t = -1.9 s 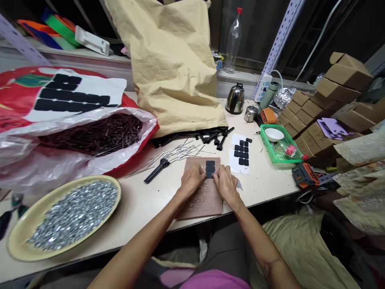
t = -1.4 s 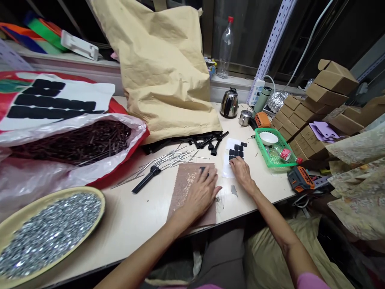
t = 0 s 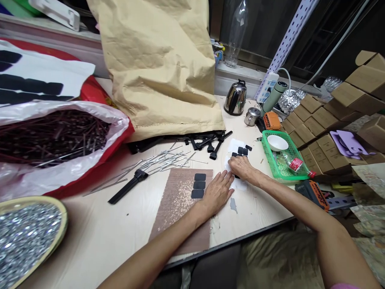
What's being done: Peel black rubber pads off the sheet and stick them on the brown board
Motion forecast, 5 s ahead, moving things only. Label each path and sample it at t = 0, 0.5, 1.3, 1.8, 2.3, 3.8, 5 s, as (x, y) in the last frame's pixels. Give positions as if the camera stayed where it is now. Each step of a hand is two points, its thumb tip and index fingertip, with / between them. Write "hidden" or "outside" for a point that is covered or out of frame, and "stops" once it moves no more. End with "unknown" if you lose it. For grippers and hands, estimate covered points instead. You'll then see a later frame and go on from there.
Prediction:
black rubber pad: (234, 163) (235, 162) (243, 150) (213, 201) (195, 206) (196, 206) (195, 201)
left hand: (232, 189)/(234, 177) (231, 188)/(233, 178) (232, 183)/(236, 179) (210, 204)/(202, 206) (185, 211)/(184, 212) (186, 211)/(185, 219) (183, 206)/(186, 208)
right hand: (233, 168)/(230, 167) (233, 165)/(234, 165) (248, 146)/(246, 149) (222, 203)/(214, 207) (203, 211)/(197, 212) (204, 202)/(206, 209) (203, 199)/(204, 203)

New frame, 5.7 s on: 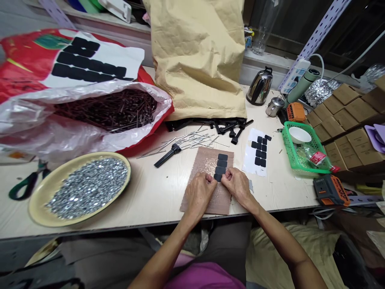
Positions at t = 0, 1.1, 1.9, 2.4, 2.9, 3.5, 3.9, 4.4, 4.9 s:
left hand: (209, 179)/(211, 182) (208, 179)/(210, 184) (216, 192)/(221, 180) (257, 176)/(253, 164) (254, 180)/(253, 166) stops
right hand: (226, 177)/(227, 180) (226, 176)/(229, 178) (229, 181)/(224, 175) (255, 149)/(251, 150) (251, 150)/(246, 150) (250, 149)/(245, 150) (253, 149)/(247, 148) (252, 148)/(246, 148) (262, 138)/(256, 135)

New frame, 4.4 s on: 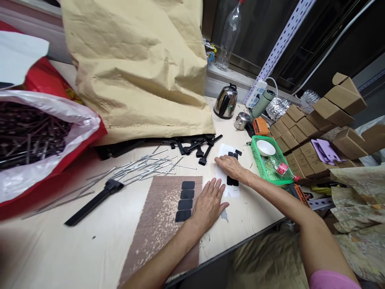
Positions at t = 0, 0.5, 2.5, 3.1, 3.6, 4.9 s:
black rubber pad: hidden (227, 156) (178, 241) (180, 229) (179, 226) (179, 225)
right hand: (222, 165)/(216, 165) (232, 153)/(225, 149) (189, 229)/(192, 233) (191, 222)/(193, 227) stops

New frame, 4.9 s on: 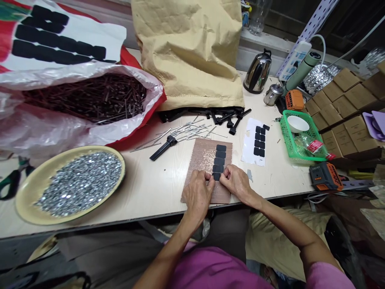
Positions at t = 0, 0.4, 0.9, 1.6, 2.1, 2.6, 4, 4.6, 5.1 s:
black rubber pad: (256, 151) (256, 151) (256, 151) (257, 152) (257, 153) (260, 153) (223, 191) (217, 187) (216, 187)
left hand: (208, 177)/(208, 179) (214, 183)/(217, 177) (222, 191)/(225, 179) (256, 178)/(254, 167) (255, 178)/(253, 168) (254, 178)/(254, 167) (223, 191)/(217, 196) (202, 195)/(210, 180) (203, 194)/(212, 184)
right hand: (223, 175)/(226, 178) (225, 175)/(229, 177) (259, 155)/(256, 158) (257, 156)/(253, 157) (255, 156)/(255, 155) (263, 147)/(259, 149) (225, 198)/(222, 194) (220, 190)/(219, 189) (217, 190)/(216, 190)

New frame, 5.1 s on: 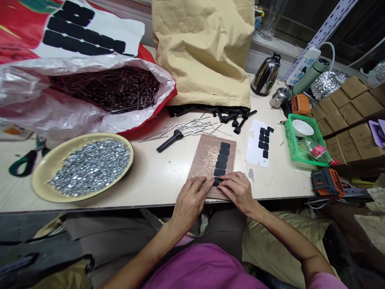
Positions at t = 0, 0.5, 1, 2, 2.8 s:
right hand: (219, 185)/(218, 185) (218, 185)/(218, 185) (219, 184)/(218, 184) (219, 184)/(218, 184) (221, 193)/(220, 181)

